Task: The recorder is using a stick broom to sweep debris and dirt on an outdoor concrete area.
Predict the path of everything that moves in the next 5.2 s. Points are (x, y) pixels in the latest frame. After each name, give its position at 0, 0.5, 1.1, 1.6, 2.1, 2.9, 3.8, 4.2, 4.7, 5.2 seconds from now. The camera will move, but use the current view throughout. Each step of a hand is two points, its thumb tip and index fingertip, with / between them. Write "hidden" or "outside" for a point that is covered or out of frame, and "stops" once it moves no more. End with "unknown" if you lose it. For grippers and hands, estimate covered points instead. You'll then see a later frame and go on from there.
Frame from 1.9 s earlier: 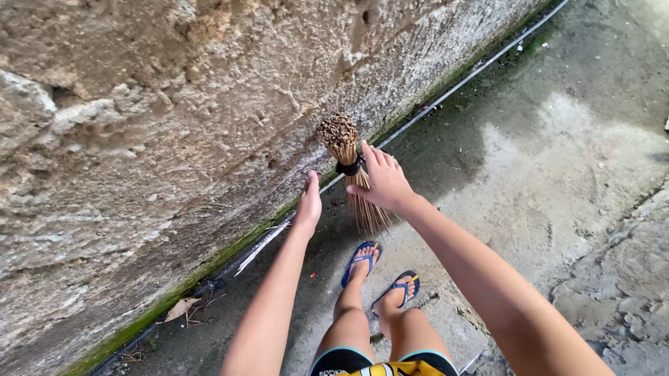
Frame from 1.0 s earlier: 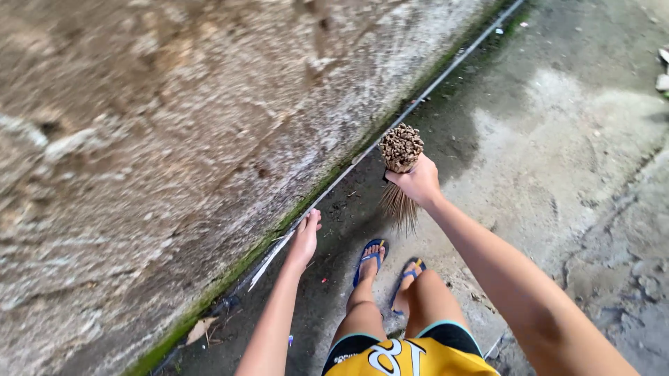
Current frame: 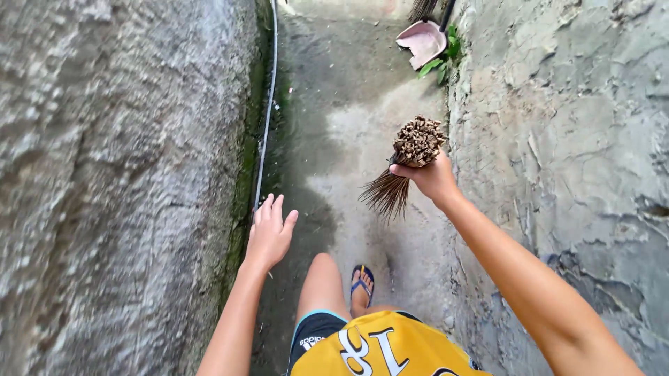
stick broom with black binding: (405, 165) (384, 6) outside outside outside outside outside outside outside outside
left hand: (294, 214)/(278, 197) (295, 34)/(284, 10) outside outside outside outside outside outside outside outside
right hand: (392, 170)/(403, 154) (372, 10)/(385, 3) outside outside outside outside outside outside outside outside

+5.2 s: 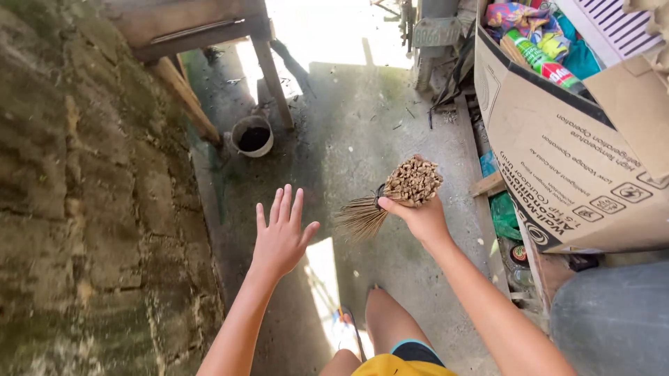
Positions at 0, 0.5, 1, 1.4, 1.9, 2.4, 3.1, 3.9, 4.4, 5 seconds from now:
stick broom with black binding: (390, 196) (385, 55) outside outside outside outside outside outside outside outside
left hand: (316, 224)/(298, 191) (326, 83)/(311, 56) outside outside outside outside outside outside outside outside
right hand: (382, 202)/(394, 188) (374, 57)/(384, 52) outside outside outside outside outside outside outside outside

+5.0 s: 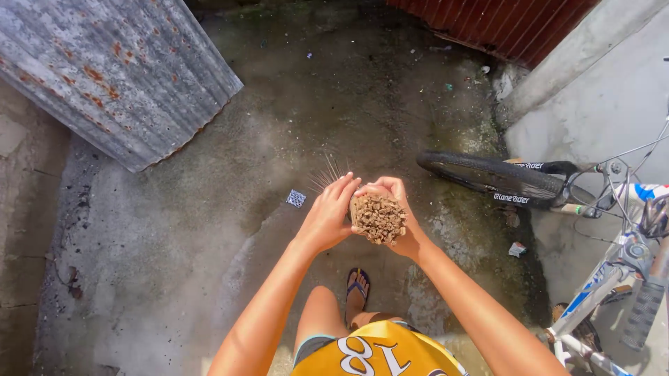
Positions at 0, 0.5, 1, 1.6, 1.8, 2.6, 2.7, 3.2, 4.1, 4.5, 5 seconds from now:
stick broom with black binding: (366, 209) (310, 58) outside outside outside outside outside outside outside outside outside
left hand: (360, 230)/(358, 179) (316, 74)/(314, 51) outside outside outside outside outside outside outside outside outside
right hand: (354, 231)/(361, 193) (323, 62)/(314, 47) outside/(298, 1) outside outside outside outside outside outside outside outside

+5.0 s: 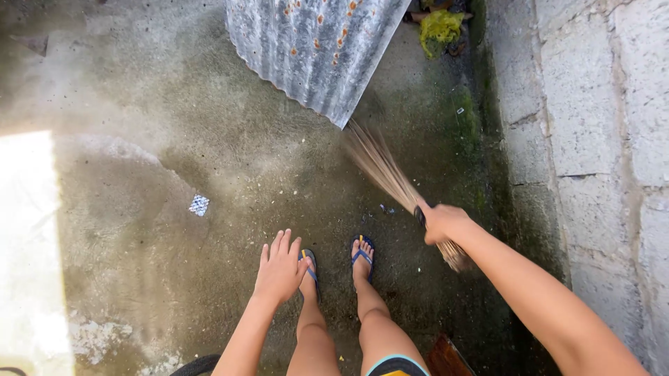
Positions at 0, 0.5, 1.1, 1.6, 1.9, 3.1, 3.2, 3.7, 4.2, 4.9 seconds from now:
stick broom with black binding: (410, 201) (508, 208) (428, 232) (512, 144) (586, 98) (551, 12) (534, 46) (580, 43) (511, 112) (486, 191)
long dry brown leaf: hidden hidden hidden hidden hidden outside outside outside (359, 103) (296, 173)
left hand: (307, 260)/(296, 237) (338, 254)/(328, 228) (350, 222)/(341, 194) (379, 142)/(369, 116) (411, 121)/(396, 97) (461, 130)/(440, 112) (457, 136)/(436, 118) (443, 140)/(421, 123) (436, 167)/(413, 151) (395, 236)/(371, 221)
right hand: (434, 243)/(421, 198) (518, 257)/(524, 215) (453, 277)/(456, 235) (546, 194)/(546, 147) (627, 139)/(609, 98) (565, 51)/(558, 40) (553, 77)/(538, 64) (613, 74)/(595, 45) (555, 136)/(524, 107) (504, 213)/(490, 201)

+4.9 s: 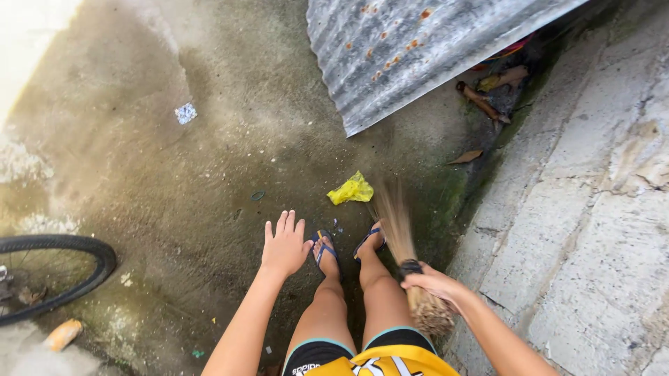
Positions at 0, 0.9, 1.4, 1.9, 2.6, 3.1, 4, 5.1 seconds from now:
stick broom with black binding: (406, 259) (480, 217) (437, 253) (331, 269) (235, 266) (230, 206) (236, 345) (120, 326)
left hand: (310, 245)/(300, 220) (311, 259)/(301, 235) (304, 262)/(292, 239) (251, 289)/(235, 270) (220, 338)/(197, 334) (234, 333)/(215, 346) outside outside
right hand: (404, 285)/(405, 270) (465, 248)/(474, 236) (455, 296)/(460, 278) (325, 273)/(331, 286) (269, 279)/(271, 268) (237, 191)/(252, 194) (248, 335)/(246, 328) (130, 325)/(142, 318)

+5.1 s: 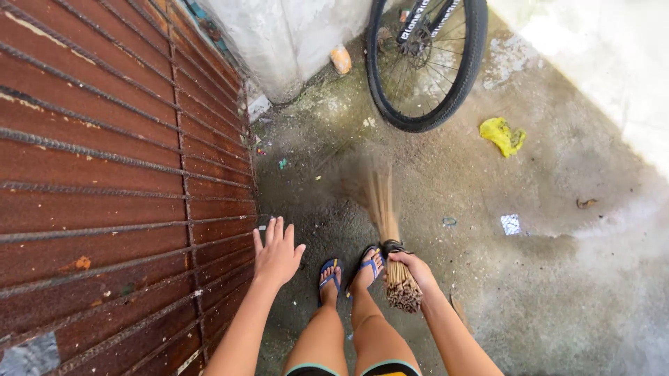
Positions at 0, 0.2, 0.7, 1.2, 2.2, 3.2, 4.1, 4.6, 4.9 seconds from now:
stick broom with black binding: (391, 238) (392, 233) (303, 179) (292, 143) (350, 144) (405, 180) (506, 210) (513, 262) (574, 270)
left hand: (302, 246)/(289, 224) (305, 235)/(291, 215) (276, 203)/(263, 184) (273, 160)/(263, 143) (276, 144)/(268, 127) (315, 150)/(314, 132) (353, 164)/(348, 145) (415, 186)/(412, 165) (435, 193)/(432, 172)
right hand: (393, 254)/(391, 258) (383, 261)/(389, 248) (317, 186)/(314, 198) (306, 152)/(300, 163) (368, 152)/(352, 164) (409, 191)/(397, 200) (525, 220)/(504, 229) (533, 281)/(513, 287) (591, 277)/(563, 279)

